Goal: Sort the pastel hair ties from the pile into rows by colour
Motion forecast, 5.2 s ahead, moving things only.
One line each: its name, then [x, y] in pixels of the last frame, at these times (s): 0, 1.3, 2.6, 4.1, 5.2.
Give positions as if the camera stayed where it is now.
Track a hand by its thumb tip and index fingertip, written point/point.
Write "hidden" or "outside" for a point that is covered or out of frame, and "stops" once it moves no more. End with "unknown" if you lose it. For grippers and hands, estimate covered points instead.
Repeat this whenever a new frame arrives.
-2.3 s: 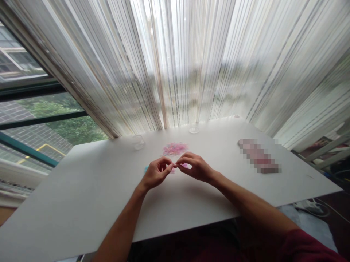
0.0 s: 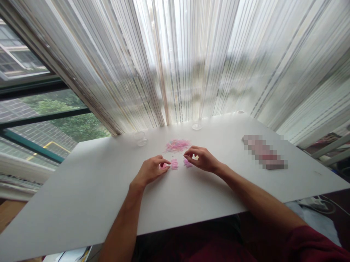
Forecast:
left hand: [168, 168]/[171, 166] [174, 162]/[175, 162] [175, 151]/[175, 151] [178, 159]/[178, 157] [179, 158]/[176, 157]
right hand: [187, 158]/[185, 159] [197, 142]/[196, 144] [186, 154]/[184, 149] [184, 157]/[183, 157] [183, 159]/[181, 158]

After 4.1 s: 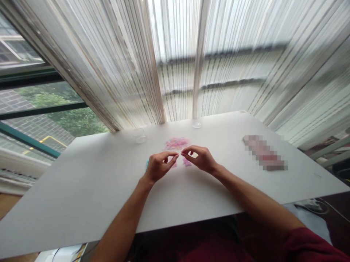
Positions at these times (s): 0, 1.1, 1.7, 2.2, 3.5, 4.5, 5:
pink hair tie: [180, 154] [179, 154] [177, 157] [173, 160] [173, 160] [174, 162] [175, 162]
left hand: [177, 157]/[178, 155] [178, 155]/[176, 154] [175, 158]/[173, 156] [159, 161]/[157, 161] [157, 162]/[156, 162] [173, 164]/[172, 163] [174, 164]/[173, 164]
right hand: [184, 155]/[183, 155] [183, 156]/[180, 156] [181, 159]/[180, 159] [178, 167]/[176, 168] [179, 166]/[177, 166] [177, 165]/[175, 163] [178, 162]/[176, 162]

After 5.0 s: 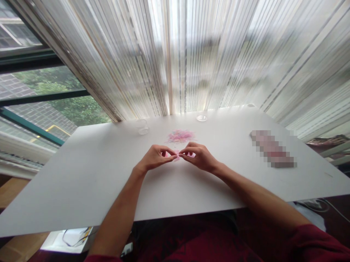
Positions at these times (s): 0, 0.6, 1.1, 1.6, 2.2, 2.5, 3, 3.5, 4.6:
left hand: [177, 157]/[175, 157] [178, 158]/[178, 156] [175, 158]/[175, 157] [173, 160]/[173, 156] [171, 149]/[170, 150] [173, 139]/[174, 131] [170, 133]/[171, 133] [182, 131]/[184, 127] [186, 131]/[189, 131]
right hand: [181, 155]/[179, 155] [185, 155]/[183, 156] [196, 156]/[194, 156] [196, 155]/[195, 154] [196, 144]/[196, 145] [202, 133]/[201, 135] stops

